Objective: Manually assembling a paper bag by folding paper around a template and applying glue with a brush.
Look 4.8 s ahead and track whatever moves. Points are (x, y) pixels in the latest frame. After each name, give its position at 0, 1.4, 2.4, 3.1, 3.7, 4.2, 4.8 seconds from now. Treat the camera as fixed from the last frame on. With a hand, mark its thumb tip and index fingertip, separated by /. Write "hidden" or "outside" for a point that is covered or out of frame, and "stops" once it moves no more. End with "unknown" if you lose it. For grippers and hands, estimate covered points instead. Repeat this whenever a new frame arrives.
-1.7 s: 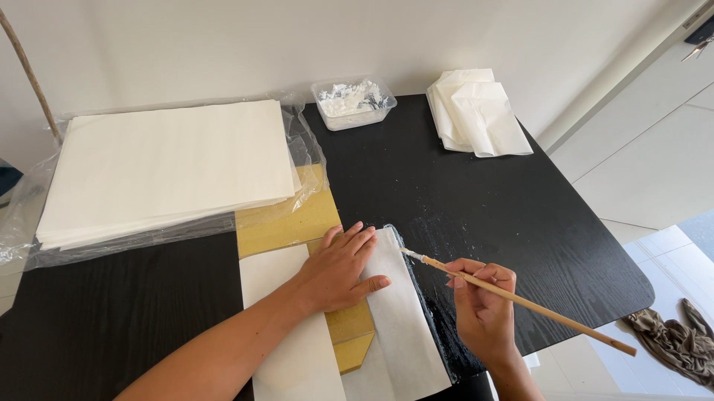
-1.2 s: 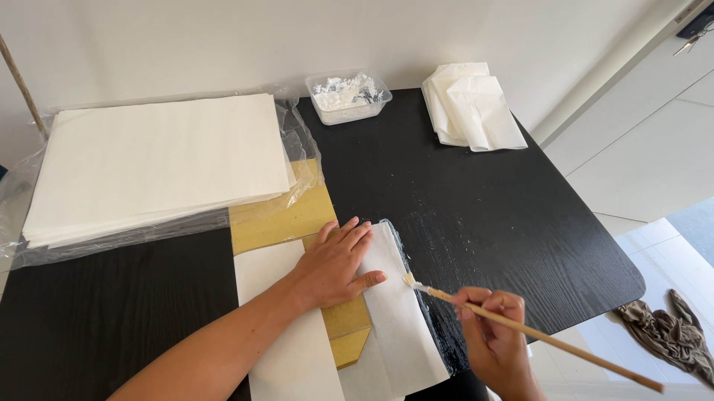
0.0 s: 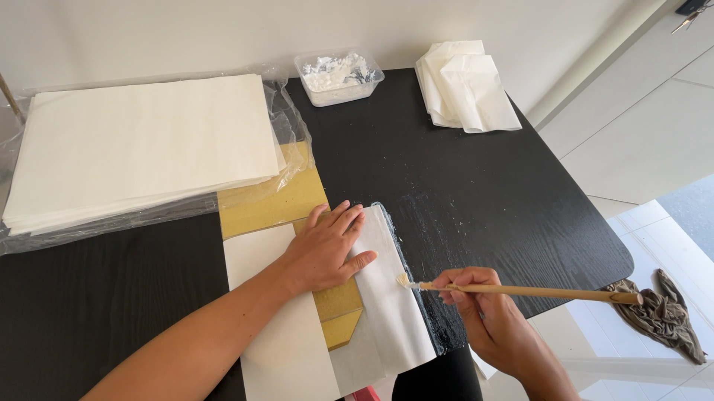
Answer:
long wooden glue brush: (515, 291) (584, 335) (395, 32) (546, 284) (502, 318) (549, 312) (544, 316)
left hand: (374, 255)/(364, 217) (378, 270)/(366, 215) (361, 237)/(361, 223) (382, 273)/(367, 219) (380, 275)/(374, 220) (381, 276)/(382, 234) (381, 275)/(381, 233)
right hand: (458, 295)/(457, 289) (654, 312)/(635, 310) (364, 50)/(368, 50) (475, 273)/(480, 267) (449, 299)/(450, 295) (473, 302)/(478, 297) (477, 321)/(482, 318)

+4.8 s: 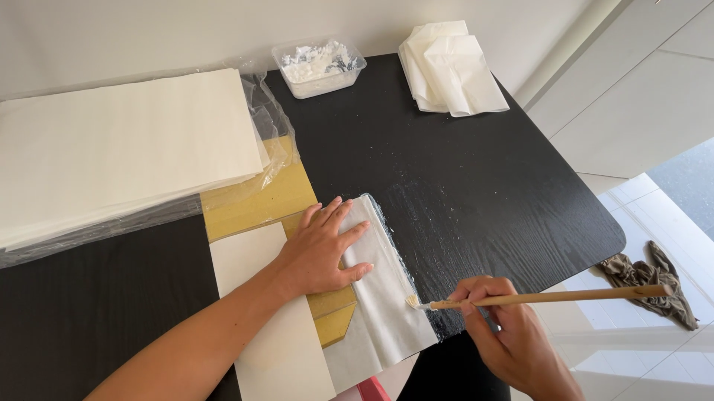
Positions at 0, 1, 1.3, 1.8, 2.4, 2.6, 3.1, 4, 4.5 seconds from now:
long wooden glue brush: (533, 297) (582, 331) (537, 307) (592, 340) (516, 242) (503, 240) (526, 264) (544, 312) (541, 324)
left hand: (370, 266)/(369, 224) (369, 265)/(368, 224) (368, 265)/(367, 223) (368, 265)/(367, 224) (368, 266)/(363, 225) (370, 265)/(356, 220) stops
right hand: (468, 306)/(472, 303) (506, 336)/(512, 335) (467, 302)/(477, 297) (515, 351)/(521, 340) (441, 237)/(446, 236) (436, 241)/(438, 240) (451, 255)/(452, 258) (480, 318)/(476, 316) (473, 323)/(470, 321)

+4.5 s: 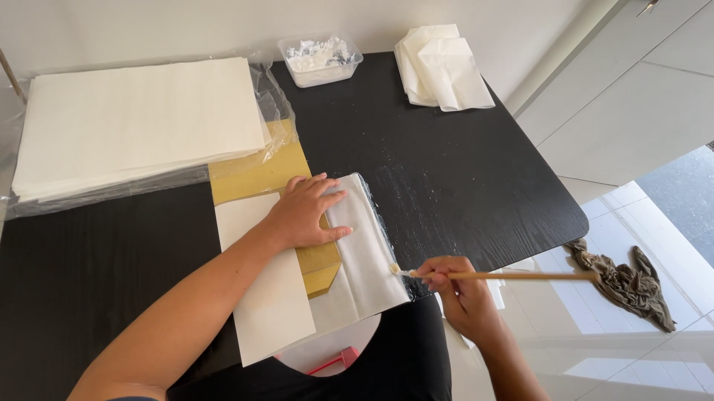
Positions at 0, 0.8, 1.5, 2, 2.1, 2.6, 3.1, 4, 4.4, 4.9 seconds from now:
long wooden glue brush: (493, 276) (483, 222) (428, 157) (451, 199) (464, 209) (456, 210) (515, 298) (538, 316) (508, 304) (546, 321)
left hand: (350, 230)/(346, 194) (349, 225)/(341, 186) (349, 224)/(341, 189) (350, 225)/(344, 191) (350, 221)/(350, 190) (351, 221)/(348, 194) (351, 220)/(348, 195) (348, 210)/(346, 196) stops
right hand: (437, 275)/(436, 275) (485, 224)/(473, 217) (390, 168)/(388, 175) (408, 213)/(404, 221) (416, 221)/(410, 223) (408, 218)/(403, 218) (455, 298)/(445, 302) (468, 309)/(462, 312) (451, 295)/(442, 295) (472, 301)/(467, 294)

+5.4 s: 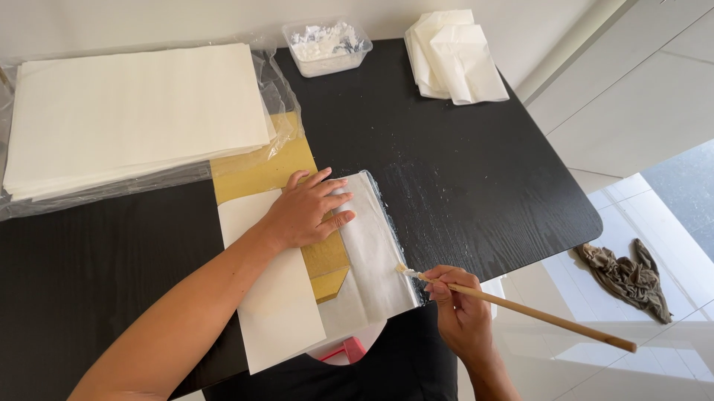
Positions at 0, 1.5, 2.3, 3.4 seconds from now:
long wooden glue brush: (510, 305) outside (414, 22) (394, 42)
left hand: (351, 216)/(351, 198) (356, 204)/(345, 178) (331, 197)/(334, 162) (329, 184)/(332, 157)
right hand: (438, 283)/(438, 283) (473, 390)/(472, 394) (388, 10)/(383, 23) (386, 152)/(360, 195)

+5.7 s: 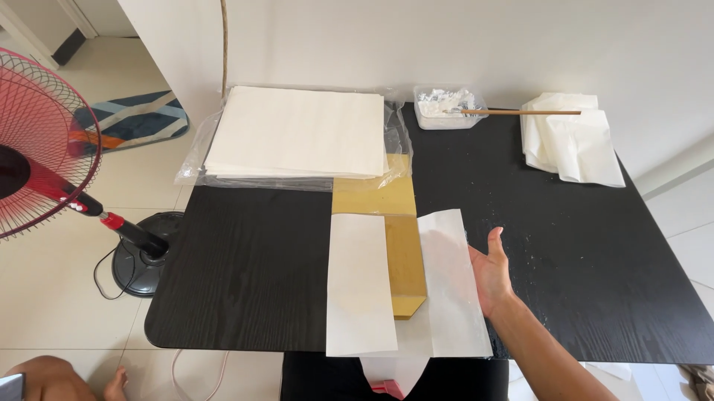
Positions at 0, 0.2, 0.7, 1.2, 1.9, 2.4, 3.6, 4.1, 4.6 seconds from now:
folded white paper sheet: (404, 284) (401, 286) (400, 281) (399, 286) (402, 287) (402, 286) (378, 282) stops
left hand: outside (80, 379)/(101, 376) (129, 355)/(154, 347) (399, 360)/(423, 343) (367, 315)/(371, 240) (365, 315)/(371, 236) (372, 305)/(370, 229) (375, 306)/(369, 225) (354, 306)/(358, 278)
right hand: (504, 226)/(436, 237) (501, 227)/(435, 238) (492, 221)/(428, 235) (499, 261)/(441, 259) (492, 279)/(453, 261) (489, 278)/(456, 263) (432, 227)/(400, 238) (402, 202)/(379, 214) (374, 345)/(378, 299)

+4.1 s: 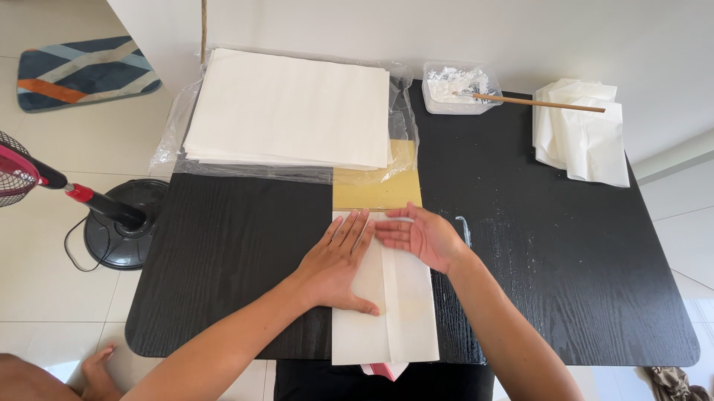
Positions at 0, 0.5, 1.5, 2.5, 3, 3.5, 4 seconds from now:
left hand: (380, 317)/(375, 226) (357, 316)/(362, 284) (384, 378)/(355, 310) (379, 371)/(351, 309) (385, 370)/(353, 309) (385, 365)/(352, 308) (395, 374)/(353, 319)
right hand: (411, 203)/(386, 213) (378, 358)/(382, 308) (390, 323)/(387, 281) (383, 360)/(402, 297) (398, 374)/(410, 311) (408, 361)/(412, 311) (421, 356)/(416, 313)

